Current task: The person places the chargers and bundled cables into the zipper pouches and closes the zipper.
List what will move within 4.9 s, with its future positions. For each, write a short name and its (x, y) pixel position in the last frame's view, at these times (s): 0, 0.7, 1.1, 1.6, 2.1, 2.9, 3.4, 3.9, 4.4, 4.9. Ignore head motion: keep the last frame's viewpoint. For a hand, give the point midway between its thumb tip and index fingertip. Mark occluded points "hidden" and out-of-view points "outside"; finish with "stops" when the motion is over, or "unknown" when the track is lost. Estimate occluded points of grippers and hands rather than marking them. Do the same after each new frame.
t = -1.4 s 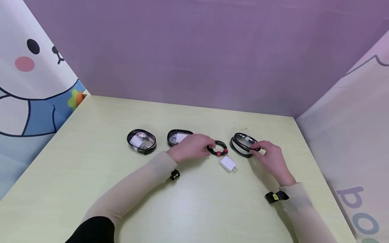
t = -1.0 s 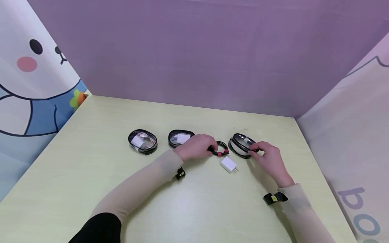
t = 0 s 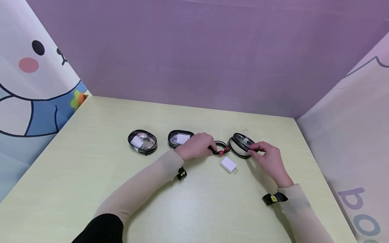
coiled black cable with red plugs: (219, 148) (231, 147) (234, 147) (235, 148) stops
white USB wall charger: (229, 165) (229, 165) (229, 165) (229, 165) (229, 165) (229, 165) (230, 165) (231, 157) (232, 147) (235, 145)
left hand: (213, 153) (225, 152) (227, 149) (228, 146) (233, 154) (227, 162) (226, 163) (227, 157) (229, 146) (231, 143)

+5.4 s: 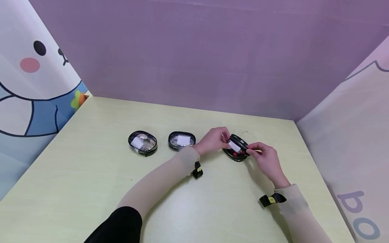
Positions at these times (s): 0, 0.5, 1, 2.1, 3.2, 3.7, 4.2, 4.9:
black oval zipper pouch with clear lid: (236, 148) (235, 148) (234, 151) (232, 154) (230, 159) stops
white USB wall charger: (235, 146) (233, 147) (233, 148) (228, 151) (228, 156) (229, 155) (228, 153) (228, 158)
left hand: (229, 144) (229, 139) (227, 142) (222, 151) (221, 153) (221, 153) (223, 152) (229, 162)
right hand: (246, 150) (244, 151) (240, 157) (246, 151) (241, 161) (242, 164) (244, 160) (243, 156)

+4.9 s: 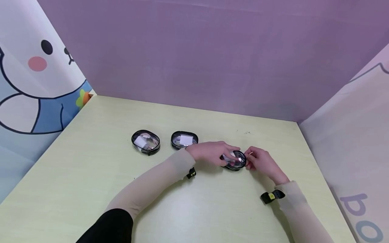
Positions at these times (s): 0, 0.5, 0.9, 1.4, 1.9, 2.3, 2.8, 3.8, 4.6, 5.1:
right hand: (245, 157) (246, 160) (247, 164) (247, 168) (246, 170) (247, 160) (245, 154) (245, 160) (243, 164) (241, 167)

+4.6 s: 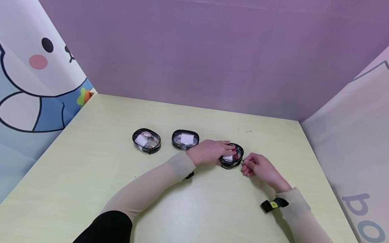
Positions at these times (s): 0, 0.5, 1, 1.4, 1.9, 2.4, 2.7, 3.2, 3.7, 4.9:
right hand: (244, 163) (242, 166) (245, 159) (243, 159) (245, 161) (245, 162) (245, 162) (245, 163) (246, 167) (240, 175)

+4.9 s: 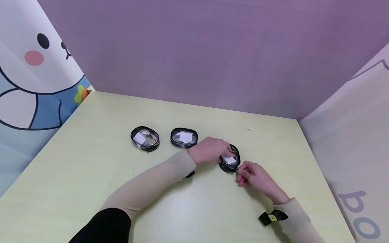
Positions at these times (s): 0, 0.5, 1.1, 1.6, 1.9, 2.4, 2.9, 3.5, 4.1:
right hand: (238, 173) (241, 170) (243, 155) (244, 156) (244, 156) (245, 157) (246, 159) (245, 164) (238, 170)

